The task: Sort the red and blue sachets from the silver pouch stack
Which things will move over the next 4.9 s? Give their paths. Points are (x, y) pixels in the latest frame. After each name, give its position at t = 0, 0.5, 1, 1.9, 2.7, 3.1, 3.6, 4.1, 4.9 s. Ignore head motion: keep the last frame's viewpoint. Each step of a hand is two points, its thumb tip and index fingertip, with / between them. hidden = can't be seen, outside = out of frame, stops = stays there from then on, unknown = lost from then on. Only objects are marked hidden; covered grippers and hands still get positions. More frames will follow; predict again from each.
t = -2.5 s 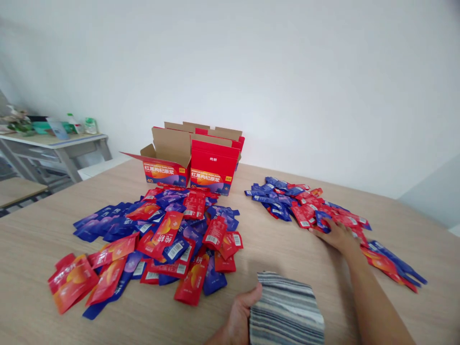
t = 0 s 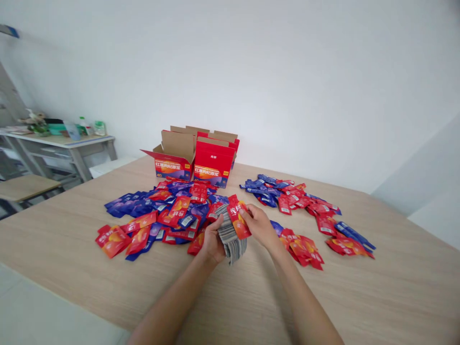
grey striped cloth: (231, 240) (219, 231) (232, 243) (234, 254) (222, 214) (227, 217) (230, 215) (222, 210) (229, 242)
red sachet: (239, 217) (226, 216) (237, 206) (232, 210) (216, 225) (220, 226) (225, 237) (218, 222) (237, 212)
left hand: (224, 215)/(236, 216) (214, 209)/(228, 208) (224, 217)/(239, 216) (216, 215)/(238, 212) (195, 212)/(219, 207) (202, 213)/(224, 208) (201, 209)/(225, 206) (197, 208)/(221, 203) (211, 212)/(238, 209)
right hand: (242, 208)/(240, 212) (226, 218)/(225, 205) (234, 209)/(236, 200) (228, 218)/(231, 198) (205, 264)/(211, 224) (219, 254)/(213, 221) (227, 240)/(210, 224) (218, 229)/(216, 220) (234, 210)/(236, 203)

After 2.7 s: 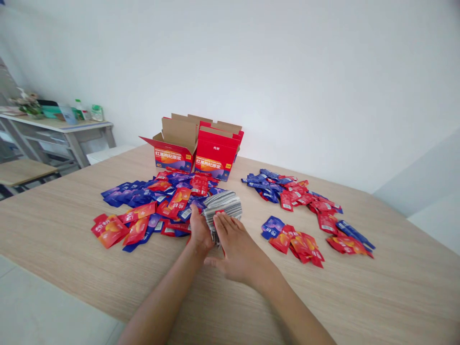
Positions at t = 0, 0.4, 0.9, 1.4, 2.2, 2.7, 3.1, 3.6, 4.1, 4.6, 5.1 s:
grey striped cloth: (224, 207) (228, 211) (232, 209) (224, 203) (230, 237) (229, 236) (226, 239) (224, 203) (220, 217) (223, 209) (222, 213)
red sachet: (218, 218) (222, 220) (228, 232) (220, 216) (241, 207) (237, 209) (225, 208) (215, 211) (221, 215) (221, 218) (233, 228)
left hand: (196, 204)/(221, 200) (204, 205)/(226, 201) (202, 201)/(228, 200) (198, 201)/(224, 196) (213, 206)/(242, 203) (208, 205)/(239, 203) (205, 205)/(234, 201) (192, 200)/(218, 192) (196, 201)/(227, 196) stops
right hand: (205, 258)/(212, 217) (219, 248)/(215, 214) (229, 235)/(212, 217) (220, 223)/(218, 214) (237, 204)/(240, 197) (230, 209)/(234, 202) (220, 219)/(225, 201) (216, 227)/(216, 207) (227, 230)/(218, 216) (228, 233)/(219, 220) (234, 222)/(227, 229)

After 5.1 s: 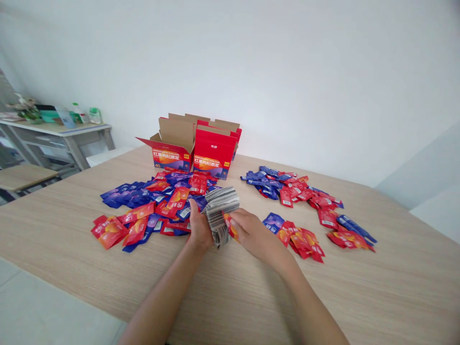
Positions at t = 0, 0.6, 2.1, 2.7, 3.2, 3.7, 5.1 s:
grey striped cloth: (220, 212) (234, 205) (228, 237) (228, 223) (227, 218) (225, 216) (214, 217)
red sachet: (231, 226) (217, 208) (226, 217) hidden hidden hidden hidden
blue sachet: (273, 223) (273, 223) (273, 223) (273, 223) (271, 225) (272, 200) (221, 207)
left hand: (194, 200)/(224, 195) (202, 204)/(225, 204) (224, 206)/(237, 206) (209, 198)/(231, 200) (217, 203)/(229, 201) (211, 201)/(227, 199) (202, 201)/(221, 195)
right hand: (232, 220)/(225, 227) (220, 219)/(215, 206) (233, 205)/(231, 198) (259, 202)/(257, 199) (272, 225)/(281, 213) (284, 191)/(282, 195) (222, 219)/(219, 207)

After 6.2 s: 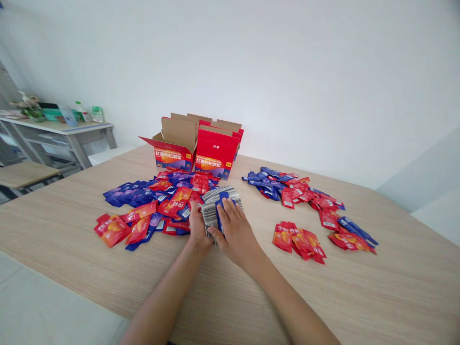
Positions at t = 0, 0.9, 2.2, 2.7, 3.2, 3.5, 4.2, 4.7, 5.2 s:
grey striped cloth: (212, 211) (224, 229) (229, 206) (221, 209) (216, 214) (228, 233) (220, 206) (226, 229) (215, 212)
blue sachet: (222, 207) (232, 207) (218, 211) (231, 226) (223, 209) (238, 205) (217, 222) (233, 212) (221, 214)
left hand: (196, 201)/(219, 195) (206, 203)/(235, 198) (197, 200)/(225, 197) (198, 197)/(225, 194) (200, 198)/(226, 195) (215, 202)/(240, 202) (194, 200)/(221, 194) (205, 202)/(234, 198) (193, 199)/(221, 193)
right hand: (212, 228)/(216, 207) (228, 209)/(233, 197) (215, 241)/(212, 209) (231, 221)/(216, 213) (221, 218)/(220, 213) (237, 206)/(237, 202) (217, 222)/(214, 206) (230, 212)/(228, 198) (218, 224)/(215, 208)

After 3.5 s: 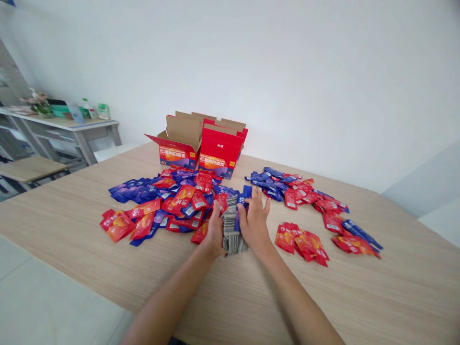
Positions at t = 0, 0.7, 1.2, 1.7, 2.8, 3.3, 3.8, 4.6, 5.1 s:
grey striped cloth: (231, 232) (223, 205) (229, 227) (218, 211) (226, 218) (237, 245) (228, 240) (215, 207) (236, 223)
blue sachet: (242, 204) (221, 221) (236, 211) (225, 213) (232, 205) (239, 210) (232, 215) (201, 195) (204, 201)
left hand: (219, 201)/(244, 201) (198, 199)/(225, 193) (209, 200)/(238, 197) (197, 197)/(225, 192) (205, 201)/(234, 197) (222, 204)/(248, 205) (216, 201)/(239, 202) (190, 194)/(212, 191) (220, 201)/(239, 201)
right hand: (241, 206)/(240, 201) (221, 220)/(217, 204) (233, 211)/(231, 197) (221, 223)/(219, 206) (226, 215)/(225, 199) (243, 204)/(246, 193) (247, 203)/(242, 198) (282, 236)/(281, 226) (274, 234)/(281, 214)

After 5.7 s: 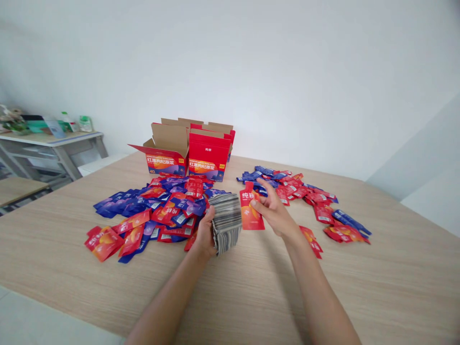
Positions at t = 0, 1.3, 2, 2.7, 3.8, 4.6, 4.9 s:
grey striped cloth: (226, 222) (216, 227) (215, 207) (230, 240) (220, 212) (208, 215) (212, 222)
red sachet: (251, 207) (219, 206) (209, 217) (220, 205) (216, 230) (217, 226) (218, 215)
left hand: (216, 207)/(229, 207) (208, 208)/(225, 204) (189, 206)/(209, 201) (206, 209)/(234, 206) (187, 205)/(213, 197) (186, 203)/(217, 196) (193, 202)/(221, 196)
right hand: (251, 201)/(253, 182) (217, 223)/(214, 207) (206, 235)/(203, 211) (220, 215)/(216, 199) (211, 252)/(207, 216) (223, 222)/(211, 209) (218, 219)/(214, 206)

